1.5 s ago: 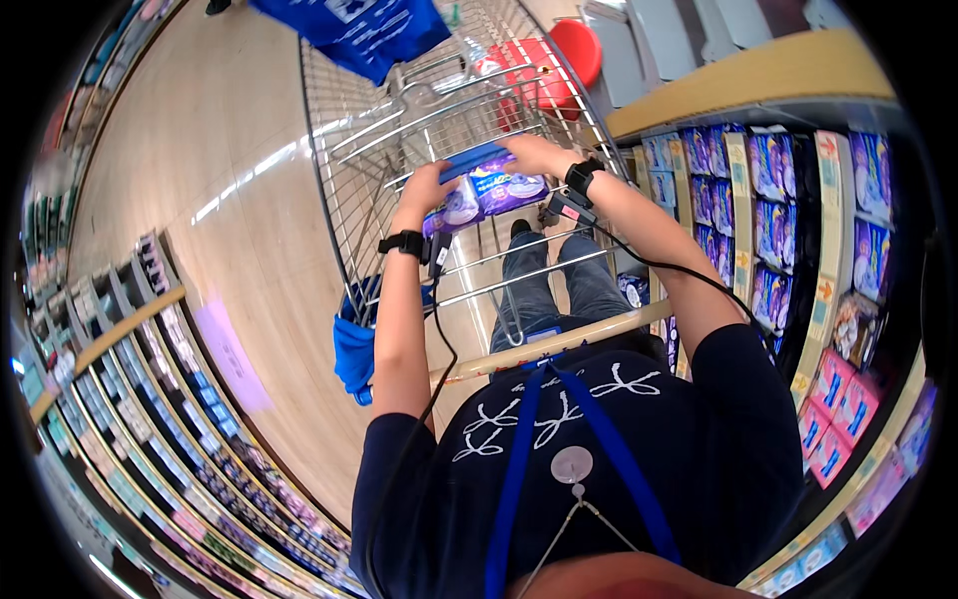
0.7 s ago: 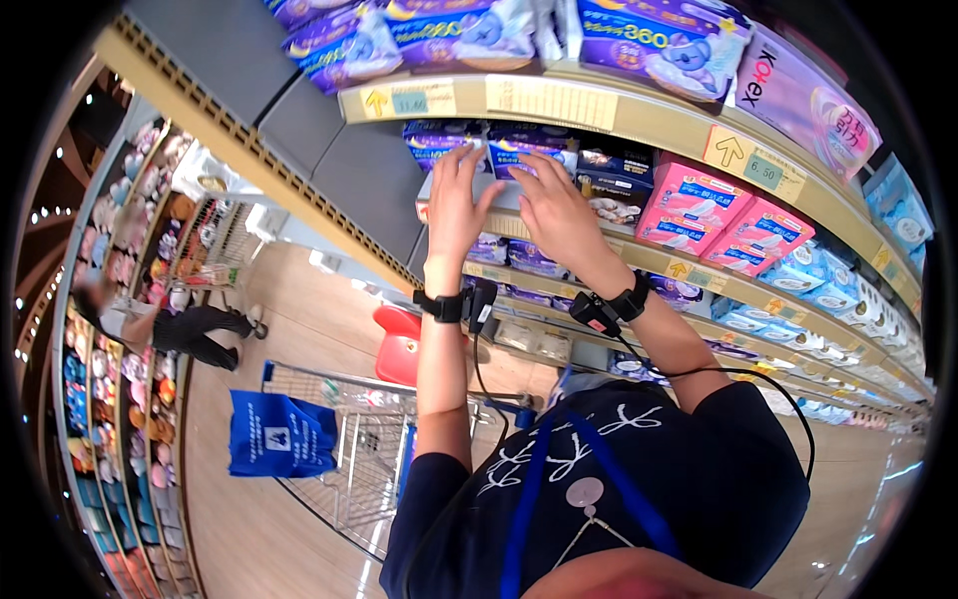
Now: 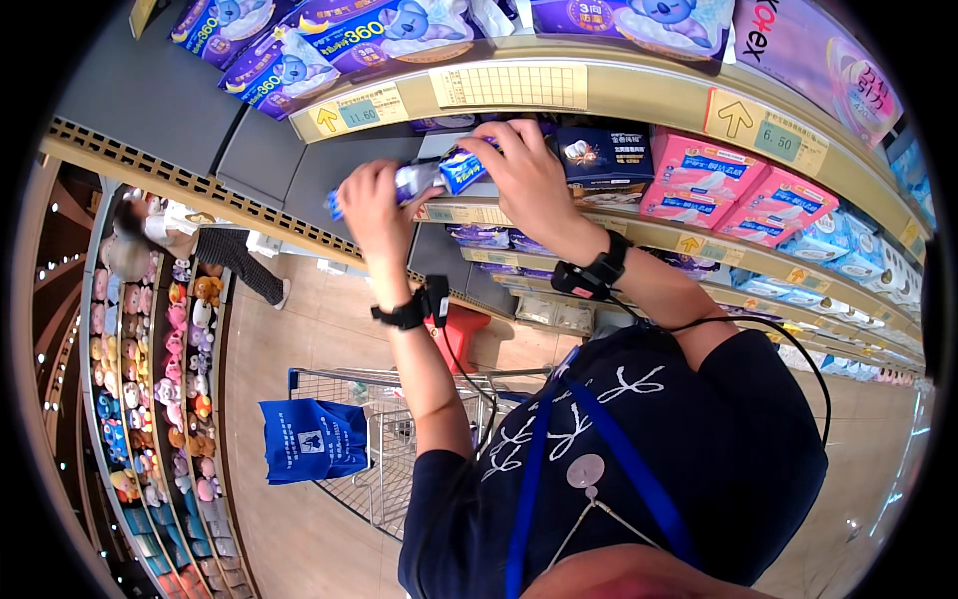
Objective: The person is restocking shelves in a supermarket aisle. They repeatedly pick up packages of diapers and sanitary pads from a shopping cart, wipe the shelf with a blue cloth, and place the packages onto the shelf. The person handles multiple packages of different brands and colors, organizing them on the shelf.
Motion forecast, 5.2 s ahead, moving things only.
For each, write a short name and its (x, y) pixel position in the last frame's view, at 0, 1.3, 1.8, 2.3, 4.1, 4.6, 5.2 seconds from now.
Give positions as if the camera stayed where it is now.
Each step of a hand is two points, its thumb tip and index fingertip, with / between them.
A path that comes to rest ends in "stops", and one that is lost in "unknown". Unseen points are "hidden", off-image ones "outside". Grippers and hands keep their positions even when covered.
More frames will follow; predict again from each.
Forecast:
purple sanitary pad pack: (404, 184) (533, 276) (532, 271) (527, 295) (449, 513) (448, 481) (430, 504)
purple sanitary pad pack: (470, 165) (590, 238) (584, 219) (554, 223) (418, 480) stops
dark blue box: (605, 162) (605, 162) (583, 156) (523, 166) (401, 475) (435, 440) (416, 470)
left hand: (432, 190)/(397, 163) (523, 210)/(525, 168) (513, 207)/(513, 170) (482, 238)/(484, 204) (422, 492)/(394, 491) (440, 467)/(427, 463) (433, 570)/(421, 565)
right hand: (492, 170)/(469, 145) (606, 254)/(623, 199) (596, 236)/(606, 181) (572, 239)/(567, 192) (418, 481)/(392, 451) (426, 438)/(437, 418) (439, 523)/(428, 516)

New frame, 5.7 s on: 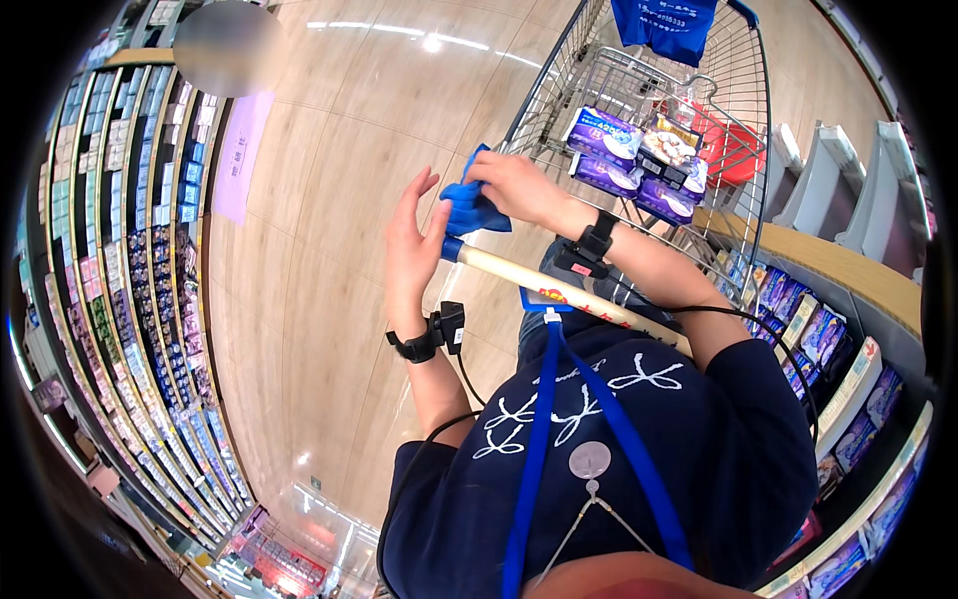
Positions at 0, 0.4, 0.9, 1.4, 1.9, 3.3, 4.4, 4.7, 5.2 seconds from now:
dark blue box: (669, 148) (669, 148) (669, 148) (669, 148) (669, 148) (669, 148) (669, 148) (669, 148) (647, 142)
blue cloth: (473, 201) (649, 210) (854, 358) (871, 389) (815, 478) (652, 211) (511, 206) (483, 187) (483, 187)
left hand: (453, 207)/(428, 169) (609, 235)/(604, 133) (816, 345)/(852, 309) (860, 375)/(882, 377) (797, 453)/(807, 453) (647, 298)/(605, 167) (460, 201)/(475, 169) (613, 167)/(622, 140) (643, 135)/(625, 128)
right hand: (484, 194)/(473, 179) (666, 184)/(658, 158) (863, 406)/(876, 386) (836, 431)/(852, 432) (800, 463)/(812, 470) (641, 286)/(654, 262) (565, 248)/(548, 232) (642, 181)/(638, 164) (653, 145)/(674, 147)

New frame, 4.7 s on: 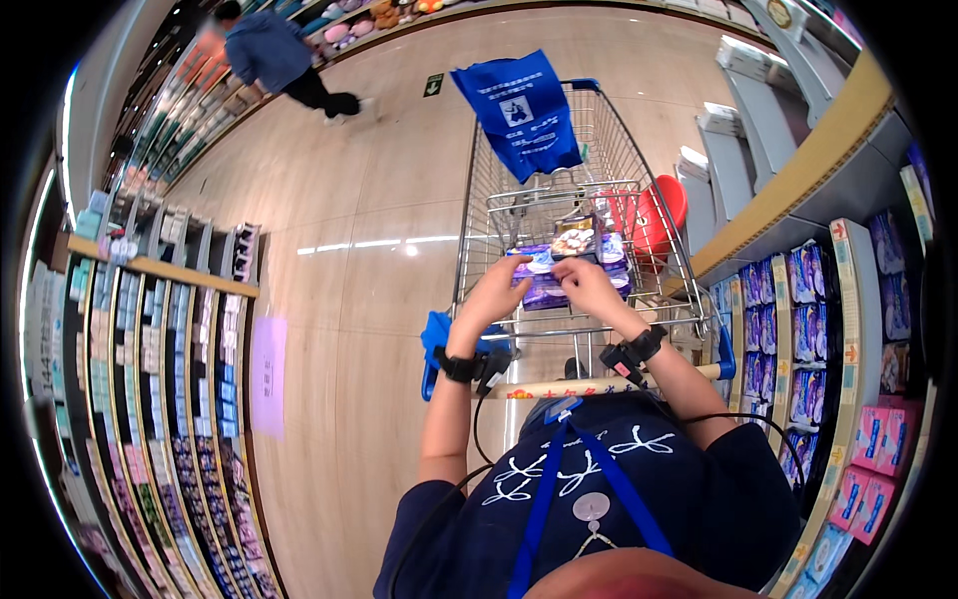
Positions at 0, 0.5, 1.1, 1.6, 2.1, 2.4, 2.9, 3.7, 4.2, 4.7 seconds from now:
dark blue box: (575, 240) (575, 250) (626, 229) (746, 258) (809, 295) (842, 316) (891, 350) (880, 378) stops
left hand: (530, 280)/(529, 257) (571, 246)/(559, 250) (626, 259)/(601, 196) (735, 285)/(734, 200) (789, 320)/(799, 233) (799, 330)/(838, 276) (864, 341)/(876, 312) (868, 367)/(868, 345) (783, 275)/(787, 258) (547, 256)/(529, 247)
right hand: (563, 279)/(554, 268) (577, 248)/(599, 239) (647, 237)/(637, 229) (774, 263)/(748, 250) (831, 306)/(814, 285) (845, 336)/(859, 321) (867, 363)/(900, 375) (851, 419)/(870, 416) (802, 319)/(802, 307) (609, 254)/(618, 249)

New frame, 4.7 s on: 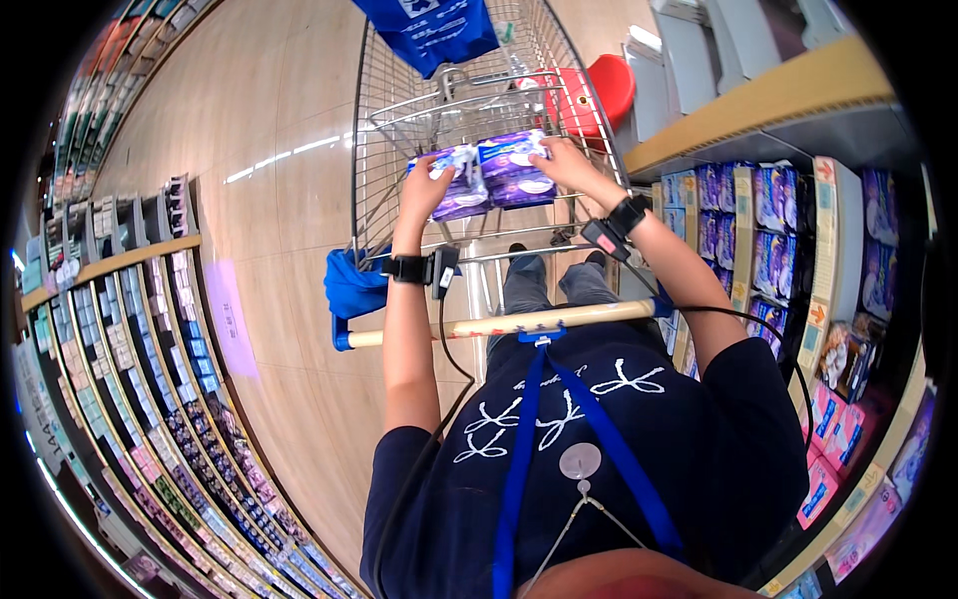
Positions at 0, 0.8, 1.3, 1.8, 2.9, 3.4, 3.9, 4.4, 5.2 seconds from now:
purple sanitary pad pack: (452, 171) (472, 139) (756, 295) (796, 338) (785, 300) (821, 245) (818, 233) (828, 201) (855, 343)
purple sanitary pad pack: (512, 154) (575, 126) (802, 254) (847, 334) (840, 278) (887, 254) (880, 227) (896, 230) (896, 230)
left hand: (452, 165)/(434, 155) (459, 143)/(464, 133) (739, 323)/(785, 242) (776, 359)/(830, 297) (763, 313)/(817, 271) (813, 259)/(852, 196) (808, 240)/(848, 197) (825, 219)/(839, 153) (821, 339)/(896, 324)
right hand: (527, 156)/(541, 147) (599, 135)/(600, 135) (796, 271)/(787, 221) (845, 377)/(855, 322) (836, 295)/(825, 247) (863, 244)/(887, 276) (862, 251)/(878, 253) (860, 266)/(875, 272) (845, 345)/(862, 310)

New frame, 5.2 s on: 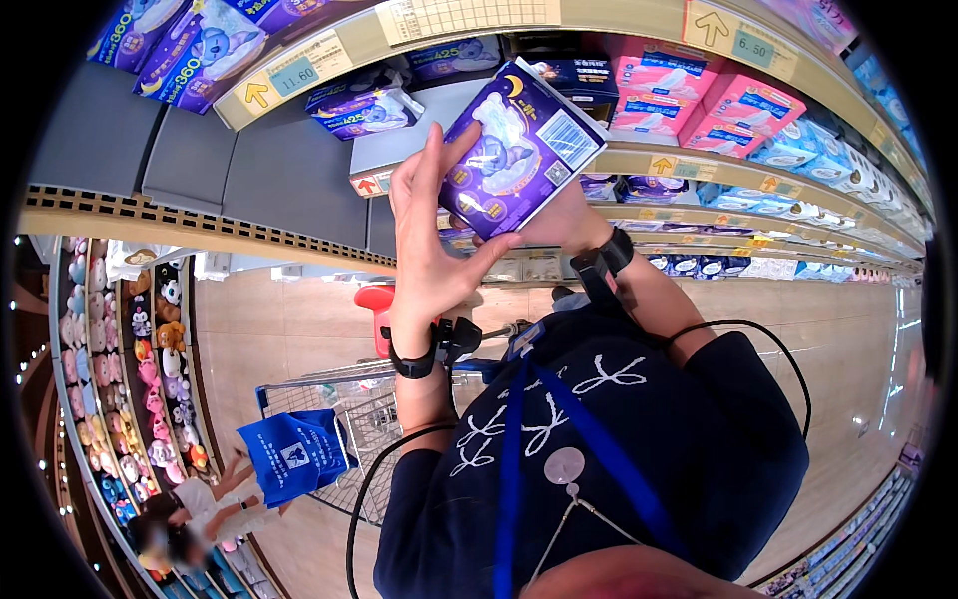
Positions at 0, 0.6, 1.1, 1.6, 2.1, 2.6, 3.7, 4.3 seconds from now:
purple sanitary pad pack: (516, 150) (441, 149) (360, 128) (358, 136) stops
purple sanitary pad pack: (447, 475) (447, 475) (447, 475) (447, 475) (447, 475) (431, 472) (422, 359) (435, 329)
purple sanitary pad pack: (417, 420) (417, 420) (417, 420) (417, 420) (417, 420) (447, 401) (439, 222) (498, 169)
left hand: (524, 235)/(436, 120) (459, 199)/(379, 160) (343, 149)/(316, 144) (354, 236)/(328, 225) (415, 449)/(411, 456) (449, 441)/(450, 461) (454, 366)/(406, 287) (442, 353)/(399, 269)
right hand: (521, 179)/(477, 132) (433, 169)/(475, 80) (415, 145)/(387, 104) (407, 191)/(375, 192) (412, 414)/(403, 412) (447, 410)/(433, 380) (471, 247)/(429, 223) (568, 116)/(475, 135)

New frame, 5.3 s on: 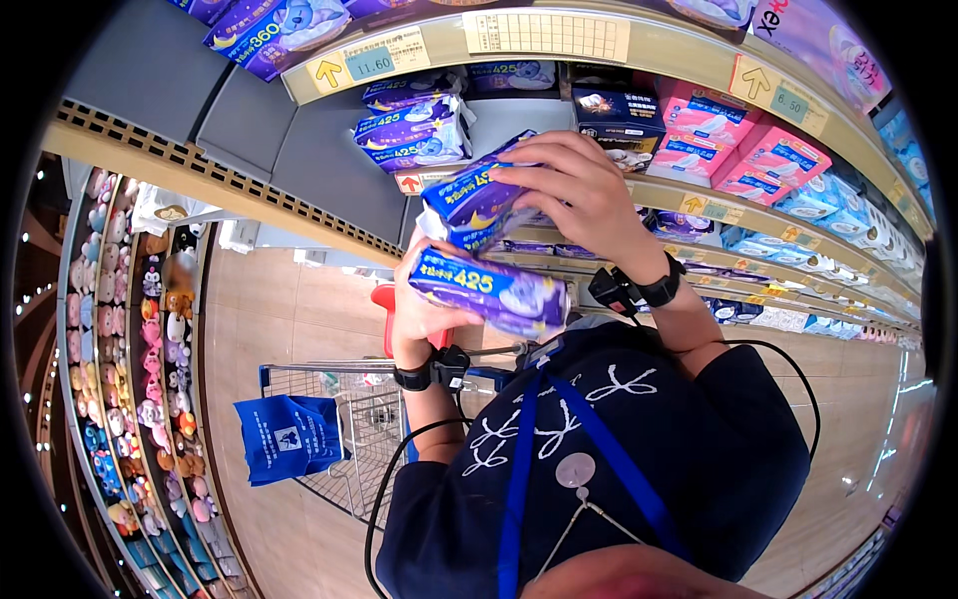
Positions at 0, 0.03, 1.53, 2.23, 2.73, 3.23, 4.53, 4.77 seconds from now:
purple sanitary pad pack: (488, 291) (484, 283) (476, 176) (478, 175) (525, 192) (557, 201) (505, 120) (500, 126)
purple sanitary pad pack: (479, 192) (481, 189) (494, 100) (510, 104) (510, 104) (510, 104) hidden hidden
left hand: (487, 327)/(453, 245) (484, 318)/(447, 235) (484, 189)/(455, 140) (435, 217)/(415, 176) (455, 242)/(442, 208) (459, 241)/(455, 215) (450, 143)/(440, 103) (451, 148)/(438, 112)
right hand: (524, 203)/(499, 176) (525, 196)/(502, 173) (529, 95)/(516, 77) (474, 236)/(487, 119) (596, 185)/(535, 155) (612, 172)/(544, 157) (527, 144)/(520, 108) (525, 143)/(514, 111)

